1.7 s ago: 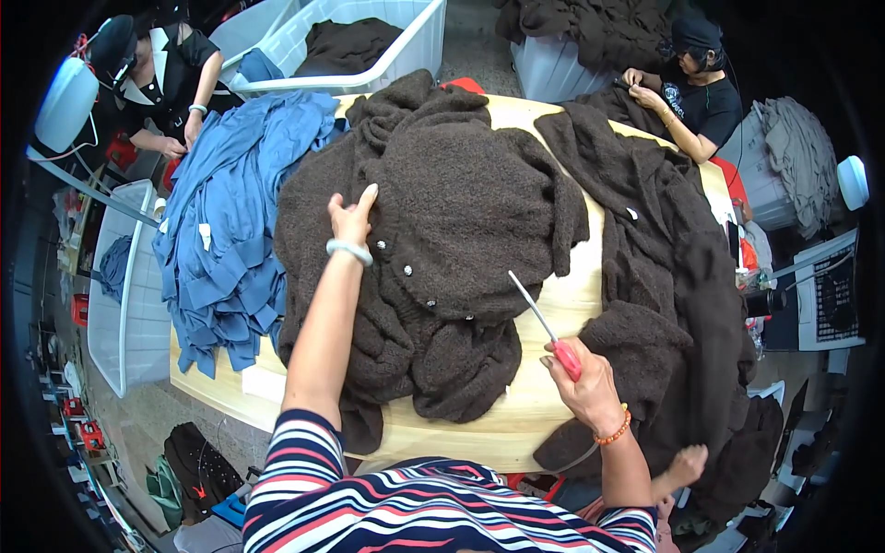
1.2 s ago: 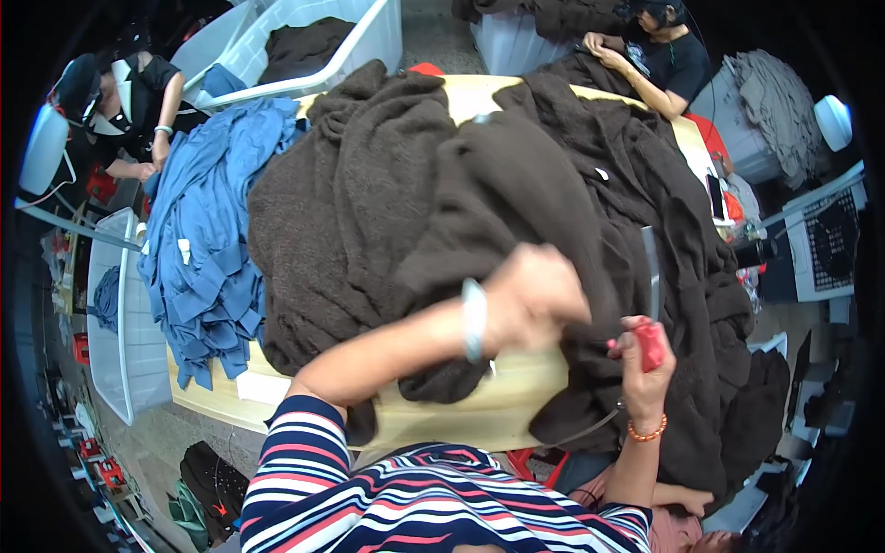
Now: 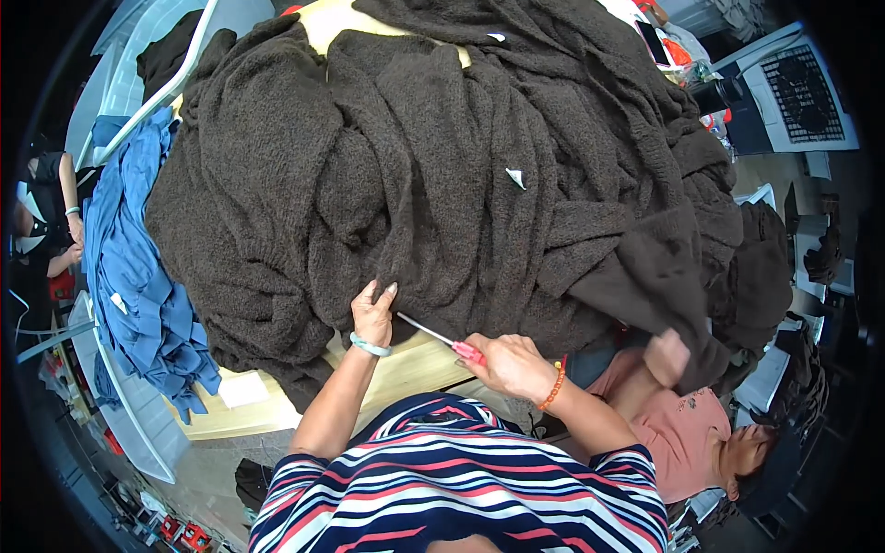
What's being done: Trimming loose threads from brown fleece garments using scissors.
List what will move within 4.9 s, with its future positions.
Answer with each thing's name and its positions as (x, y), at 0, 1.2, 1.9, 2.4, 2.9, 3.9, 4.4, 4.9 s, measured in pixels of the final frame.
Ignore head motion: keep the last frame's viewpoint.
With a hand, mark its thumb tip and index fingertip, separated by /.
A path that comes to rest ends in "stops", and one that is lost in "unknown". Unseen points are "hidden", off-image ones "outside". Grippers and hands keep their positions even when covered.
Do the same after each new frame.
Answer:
red-handled thread trimmer: (454, 346) (443, 324) (469, 261) (483, 293) (493, 222) (579, 221) (489, 240) (481, 247)
brown fleece cardigan: (463, 194) (449, 186) (447, 185) (448, 182) (494, 173) (616, 189) stops
brown fleece cardigan: (263, 173) (263, 173) (263, 173) (263, 173) (263, 173) (305, 171) (275, 180) (297, 175)
left hand: (392, 289)/(388, 274) (372, 269)/(371, 254) (395, 231)/(399, 230) (397, 241)/(399, 232) (499, 228)/(489, 228) (289, 215)/(228, 205) (183, 271)/(176, 257) (355, 265)/(334, 231)
right hand: (466, 355)/(474, 340) (456, 339)/(465, 325) (475, 286)/(486, 278) (497, 303)/(506, 293) (484, 257)/(519, 208) (570, 252)/(577, 217) (490, 269)/(490, 231) (487, 271)/(484, 237)

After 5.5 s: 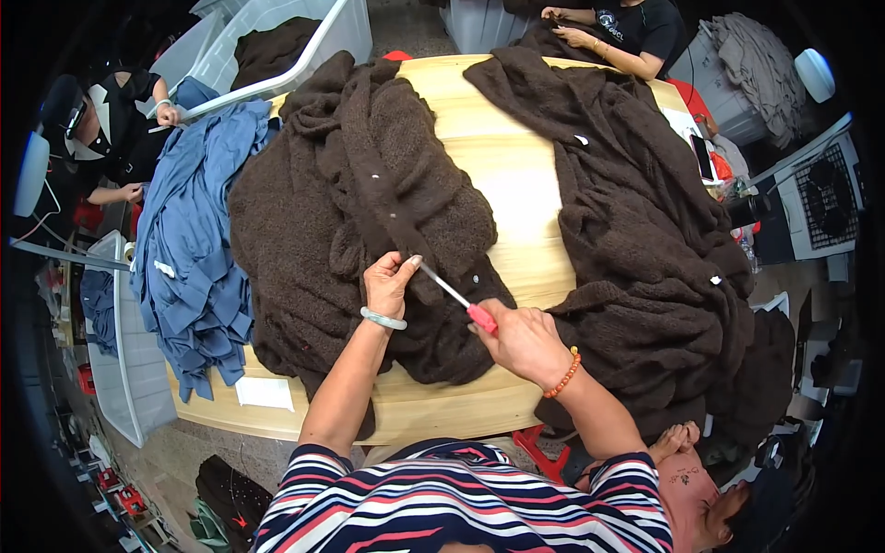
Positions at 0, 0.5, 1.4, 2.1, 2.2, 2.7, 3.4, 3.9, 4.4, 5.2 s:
red-handled thread trimmer: (469, 307) (475, 292) (459, 258) (436, 217) (434, 222) (424, 231) (422, 229) (432, 249) (501, 296) (533, 301)
left hand: (417, 258)/(411, 259) (387, 207)/(384, 203) (373, 173)/(367, 171) (384, 186)/(382, 182) (382, 188)/(380, 182) (382, 191)/(381, 185) (382, 192)/(382, 183) (379, 195)/(379, 188) (401, 302)/(371, 259) (456, 319)/(474, 287)
right hand: (476, 328)/(487, 315) (475, 314)/(482, 290) (461, 280)/(469, 262) (444, 240)/(458, 234) (443, 243)/(456, 236) (437, 247)/(454, 242) (433, 249)/(448, 243) (444, 275)/(459, 270) (504, 317)/(512, 305) (532, 317)/(538, 311)

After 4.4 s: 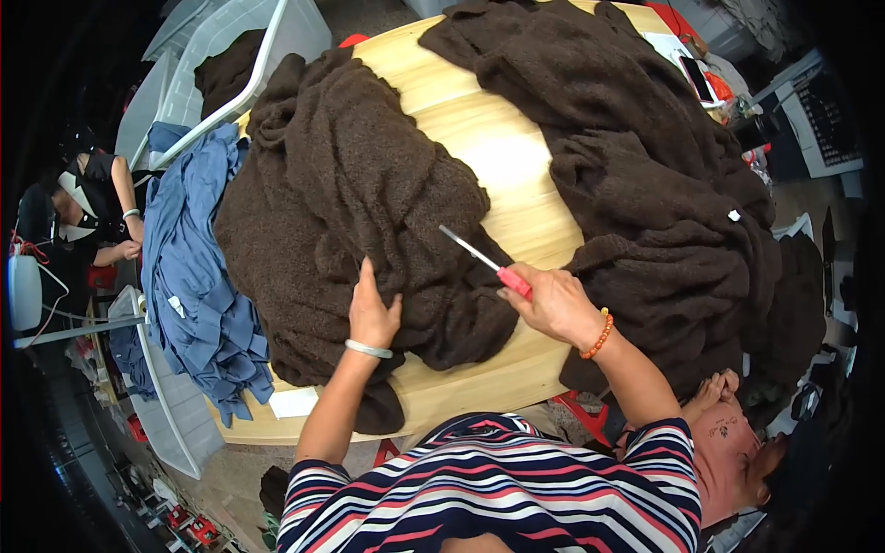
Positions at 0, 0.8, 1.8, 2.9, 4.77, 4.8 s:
red-handled thread trimmer: (499, 271) (537, 267) (417, 250) (345, 170) (424, 255) (427, 254)
brown fleece cardigan: (376, 207) (371, 209) (333, 226) (318, 215) (327, 212) (331, 213)
left hand: (401, 293)/(362, 256) (462, 299)/(472, 264) (356, 355)/(339, 330) (300, 201)/(310, 189) (373, 254)/(366, 236) (380, 262)/(374, 243)
right hand: (505, 293)/(513, 278) (539, 286)/(546, 277) (410, 267)/(416, 245) (359, 191)/(368, 176) (433, 282)/(440, 261) (435, 281)/(442, 261)

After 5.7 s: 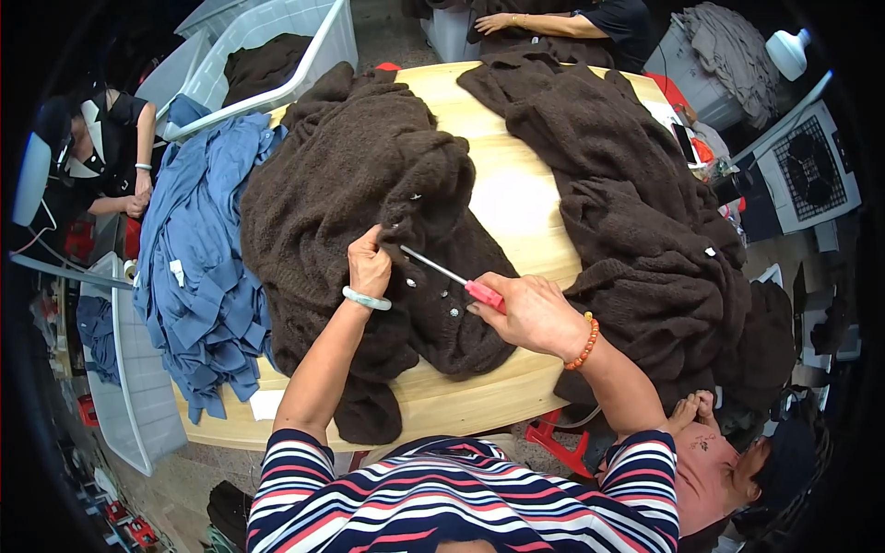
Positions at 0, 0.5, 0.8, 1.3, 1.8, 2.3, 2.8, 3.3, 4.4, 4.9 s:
red-handled thread trimmer: (467, 285) (463, 248) (445, 231) (450, 242) (504, 347) (514, 353) (509, 368) (502, 368) (502, 370) (485, 382)
brown fleece cardigan: (371, 205) (363, 223) (363, 224) (375, 225) (383, 219) stops
left hand: (392, 230)/(400, 231) (399, 227)/(408, 226) (424, 249)/(420, 239) (450, 315)/(446, 304) (440, 288)/(437, 287) (436, 349)/(440, 316) (440, 340)/(435, 327) (440, 334)/(441, 328) (415, 334)/(416, 330) (426, 344)/(423, 344)
right hand: (480, 304)/(487, 290) (460, 276)/(461, 254) (438, 267)/(438, 246) (443, 276)/(439, 265) (517, 359)/(518, 345) (522, 368)/(523, 358) (519, 383)/(521, 372) (516, 382)/(521, 373) (516, 383)/(516, 371) (507, 392)/(510, 387)

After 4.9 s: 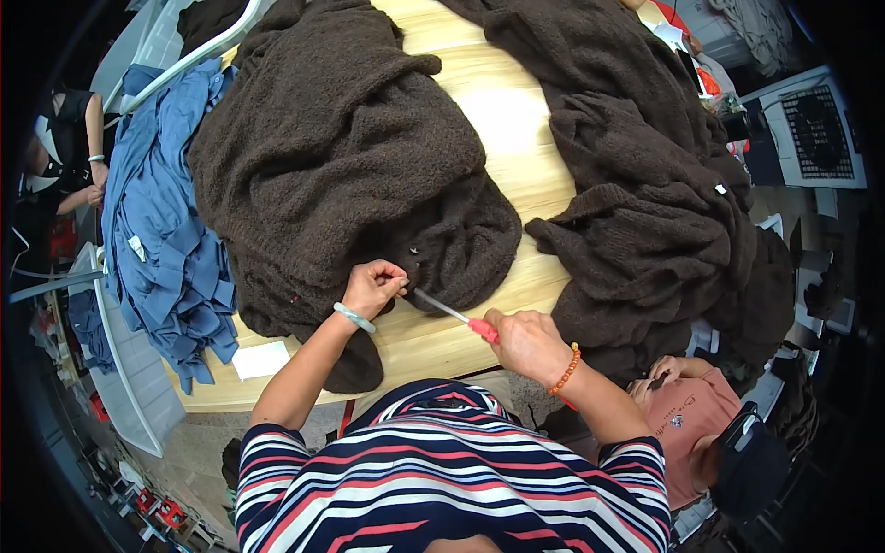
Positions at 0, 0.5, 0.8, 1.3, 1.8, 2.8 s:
red-handled thread trimmer: (470, 322) (519, 291) (514, 294) (518, 293) (495, 325) (448, 303)
brown fleece cardigan: (355, 147) (356, 144) (361, 142) (363, 143) (352, 159) (357, 127)
left hand: (404, 280)/(402, 279) (458, 236)/(456, 212) (444, 223)/(445, 219) (437, 259)/(434, 232) (438, 272)/(436, 262) (281, 235)/(303, 223)
right hand: (495, 334)/(499, 327) (523, 312)/(530, 304) (526, 311)/(533, 304) (528, 310)/(533, 302) (512, 332)/(517, 323) (474, 316)/(468, 305)

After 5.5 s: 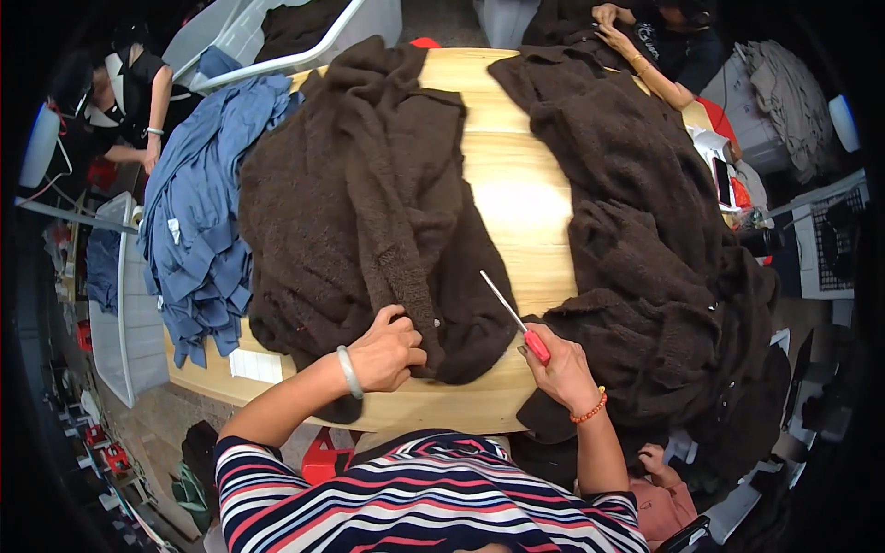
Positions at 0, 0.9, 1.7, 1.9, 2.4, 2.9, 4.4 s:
red-handled thread trimmer: (526, 330) (556, 309) (483, 335) (472, 338) (486, 354) (498, 360) (512, 378)
brown fleece cardigan: (401, 214) (410, 171) (460, 222) (464, 226) stops
left hand: (403, 364)/(416, 357) (484, 243)/(461, 244) (424, 259)/(422, 244) (423, 264)/(417, 255) (400, 314)/(382, 291) (450, 283)/(451, 274) (469, 318)/(479, 297)
right hand: (529, 350)/(530, 328) (547, 328)/(549, 309) (488, 354)/(493, 339) (479, 361)/(486, 349) (487, 372)/(496, 362) (502, 382)/(509, 374) (515, 396)/(523, 391)

